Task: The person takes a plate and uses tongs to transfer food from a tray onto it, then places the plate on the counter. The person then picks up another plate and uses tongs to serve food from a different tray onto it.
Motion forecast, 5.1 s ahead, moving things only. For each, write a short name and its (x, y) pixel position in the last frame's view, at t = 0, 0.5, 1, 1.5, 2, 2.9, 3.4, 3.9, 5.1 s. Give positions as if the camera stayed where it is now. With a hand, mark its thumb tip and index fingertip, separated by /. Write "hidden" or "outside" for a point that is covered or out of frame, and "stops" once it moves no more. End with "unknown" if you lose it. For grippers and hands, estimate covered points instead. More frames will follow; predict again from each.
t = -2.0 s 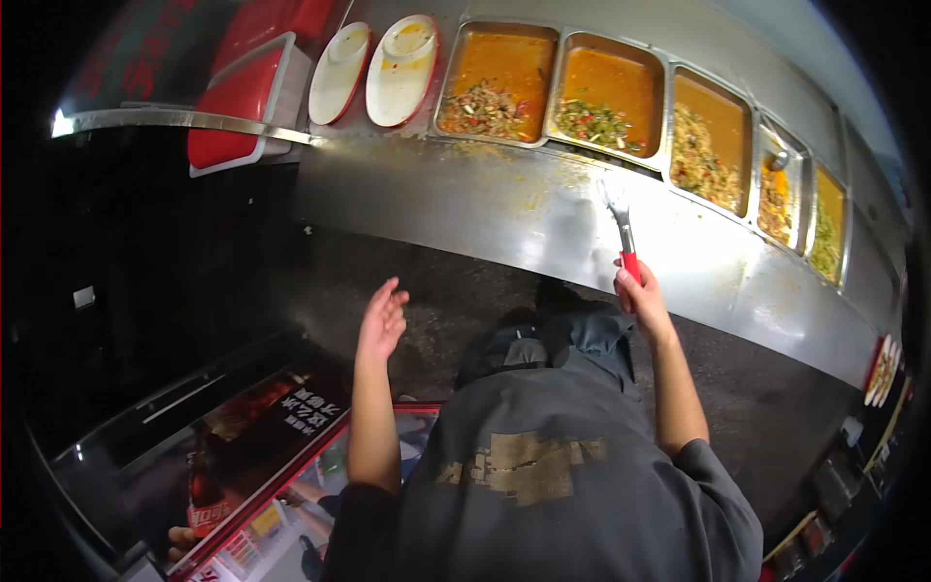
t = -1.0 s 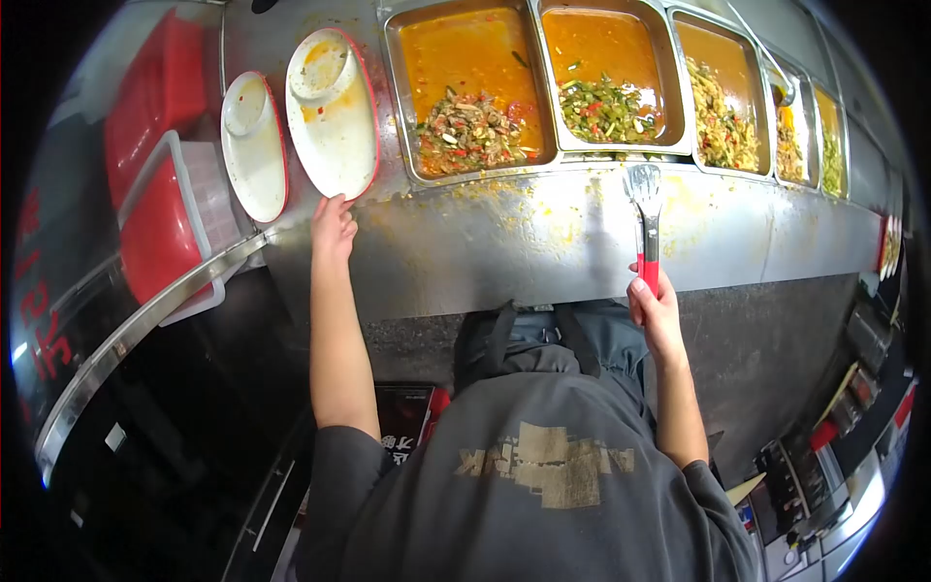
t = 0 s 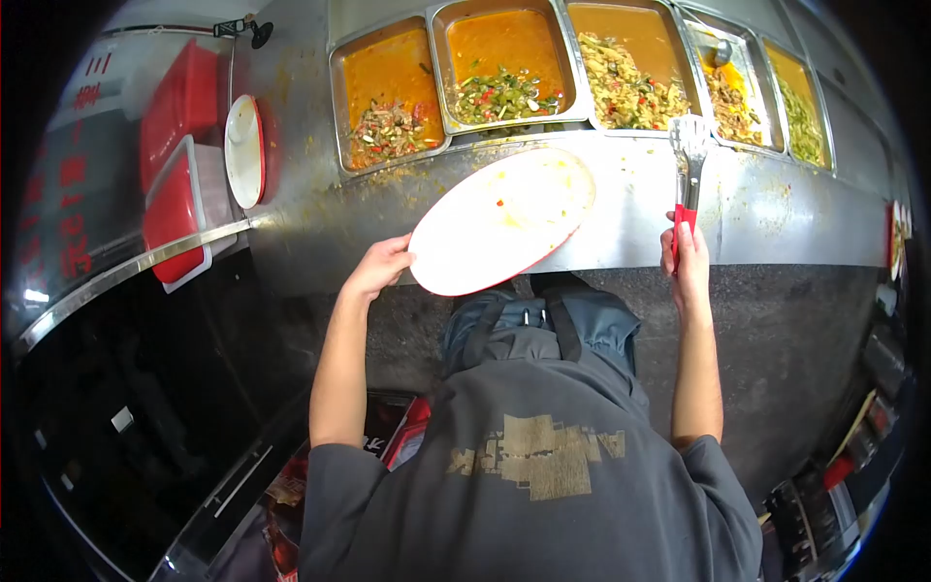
white oval plate with red rim: (502, 221) (508, 197) (497, 182) (494, 180) (493, 185) (503, 185) stops
metal tongs with red handles: (688, 182) (628, 142) (548, 94) (530, 97) (535, 86) (530, 98) (514, 94) (524, 119) (527, 102)
left hand: (413, 257)/(424, 237) (429, 212)/(430, 195) stops
right hand: (683, 221)/(668, 214) (643, 186)/(640, 182) (577, 107)/(577, 82) (556, 103)/(552, 86) (569, 99)/(566, 82) (560, 117)/(563, 90) (545, 99)/(541, 85) (568, 125)/(560, 107) (560, 111)/(559, 92)

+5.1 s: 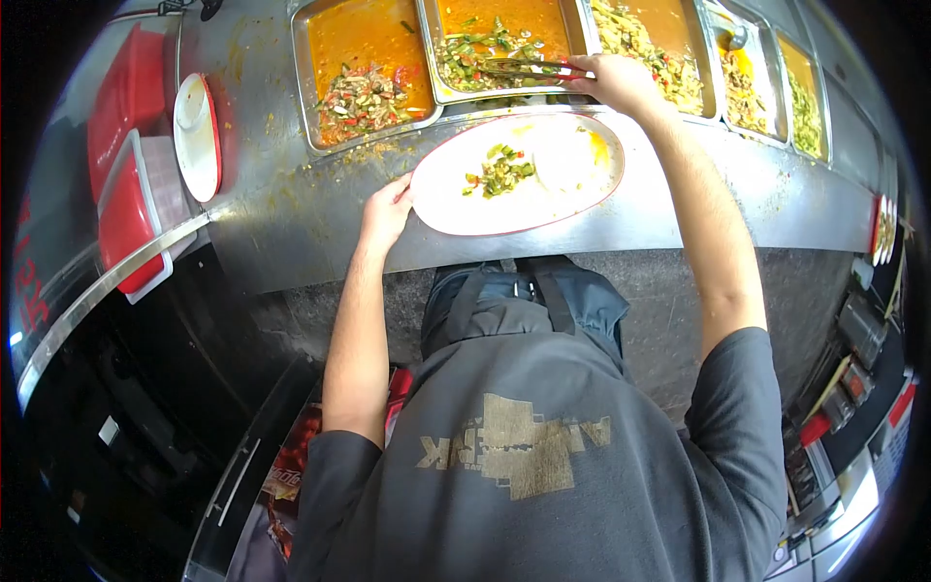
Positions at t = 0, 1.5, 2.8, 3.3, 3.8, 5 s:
metal tongs with red handles: (535, 70) (584, 72) (617, 132) (635, 181) (634, 174) (520, 59)
right hand: (575, 84)/(572, 62) (619, 97)/(624, 72) (658, 161)/(655, 138) (666, 214)/(668, 181) (662, 208)/(668, 168) (561, 72)/(556, 55)

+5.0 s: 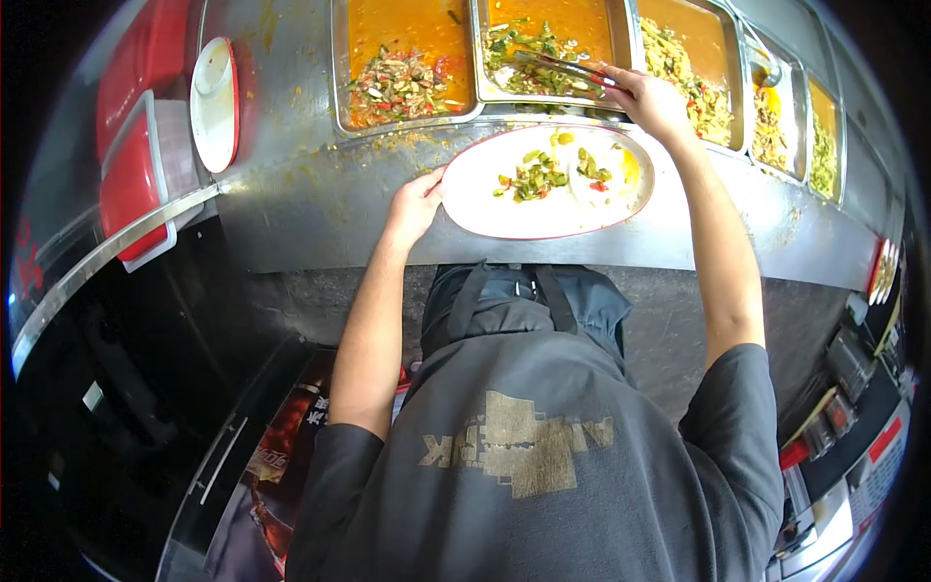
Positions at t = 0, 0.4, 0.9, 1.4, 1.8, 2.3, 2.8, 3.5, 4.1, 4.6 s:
metal tongs with red handles: (570, 70) (592, 146) (613, 90) (575, 78) (586, 76) (590, 191) (609, 70) (564, 73) (557, 66) (596, 149)
right hand: (609, 90)/(606, 71) (641, 172)/(633, 145) (652, 132)/(658, 99) (616, 99)/(615, 76) (622, 100)/(621, 80) (631, 215)/(623, 177) (633, 107)/(646, 83) (600, 98)/(599, 64) (591, 85)/(589, 66) (640, 175)/(632, 143)

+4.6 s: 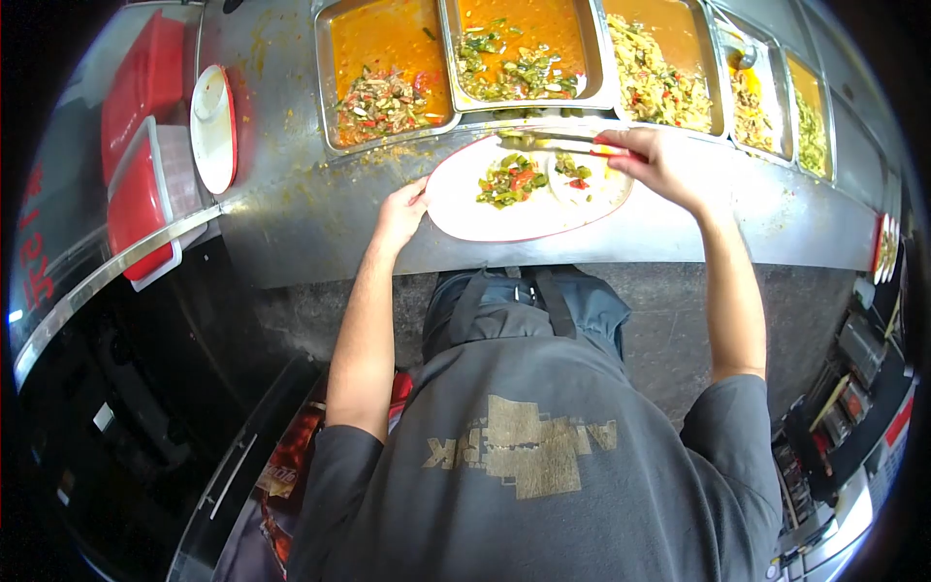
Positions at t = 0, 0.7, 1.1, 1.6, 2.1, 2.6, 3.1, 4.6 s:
metal tongs with red handles: (564, 144) (574, 88) (559, 85) (579, 133) (596, 187) (561, 79) (517, 49) (642, 147)
right hand: (610, 164)/(600, 135) (601, 111)/(607, 86) (593, 101)/(591, 84) (628, 156)/(620, 132) (640, 214)/(632, 173) (587, 104)/(592, 71) (552, 61)/(546, 37) (667, 183)/(668, 144)

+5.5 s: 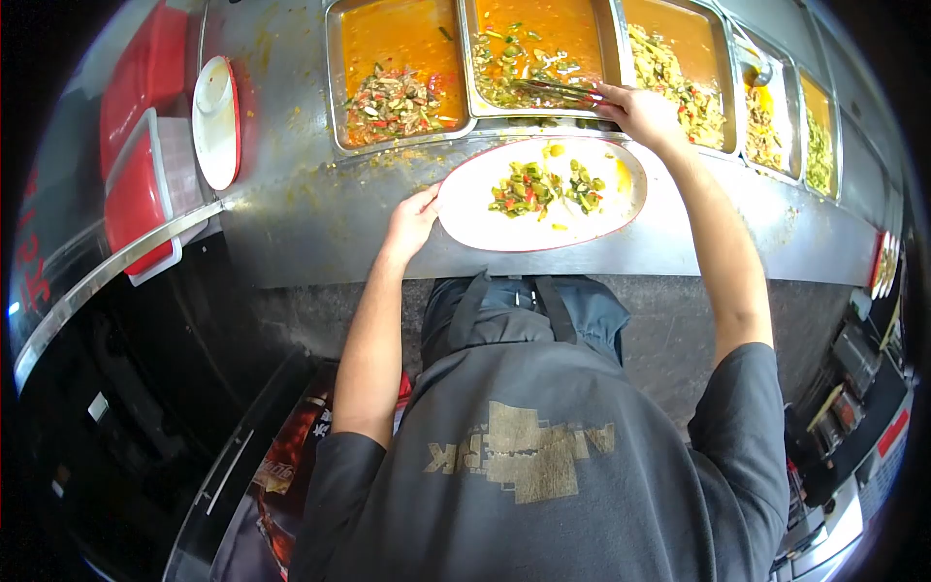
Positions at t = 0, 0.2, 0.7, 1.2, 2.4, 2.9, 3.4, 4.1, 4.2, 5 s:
metal tongs with red handles: (561, 90) (577, 92) (596, 171) (557, 65) (630, 182) (603, 102) (565, 89) (634, 190) (638, 199) (583, 96)
right hand: (602, 107)/(599, 86) (612, 113)/(610, 91) (639, 200)/(631, 158) (587, 86)/(592, 62) (669, 206)/(660, 173) (635, 128)/(635, 93) (603, 103)/(598, 83) (673, 217)/(666, 183) (675, 228)/(671, 192) (613, 118)/(612, 98)

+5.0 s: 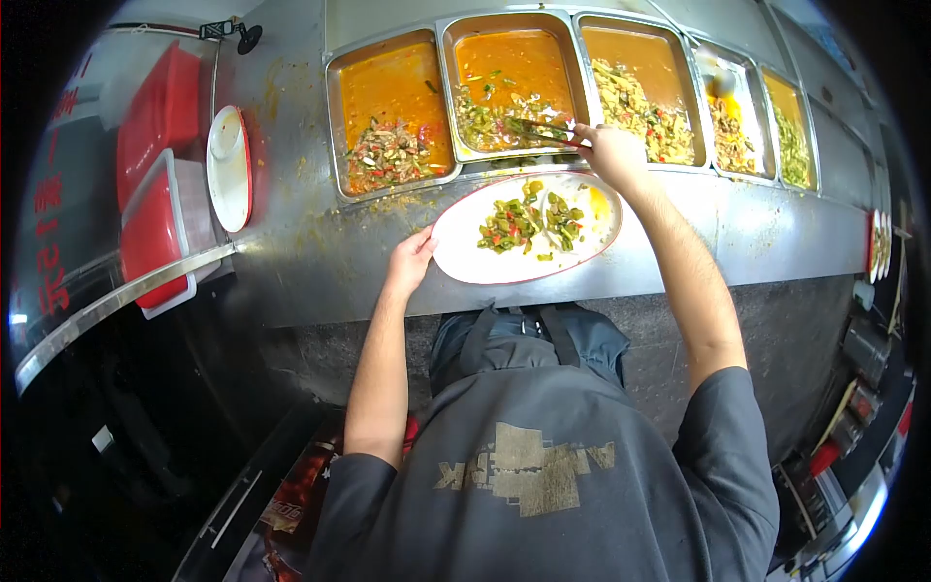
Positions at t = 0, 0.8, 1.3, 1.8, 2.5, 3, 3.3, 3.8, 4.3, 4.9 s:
metal tongs with red handles: (553, 132) (564, 233) (529, 123) (525, 122) (579, 207) (524, 110) (506, 98) (530, 113) (599, 216) (541, 114)
right hand: (581, 149)/(579, 131) (608, 243)/(593, 213) (563, 140)/(554, 110) (560, 135)/(552, 117) (598, 231)/(587, 192) (556, 122)/(538, 93) (539, 107)/(524, 82) (569, 122)/(559, 106) (639, 230)/(628, 202) (570, 136)/(569, 106)

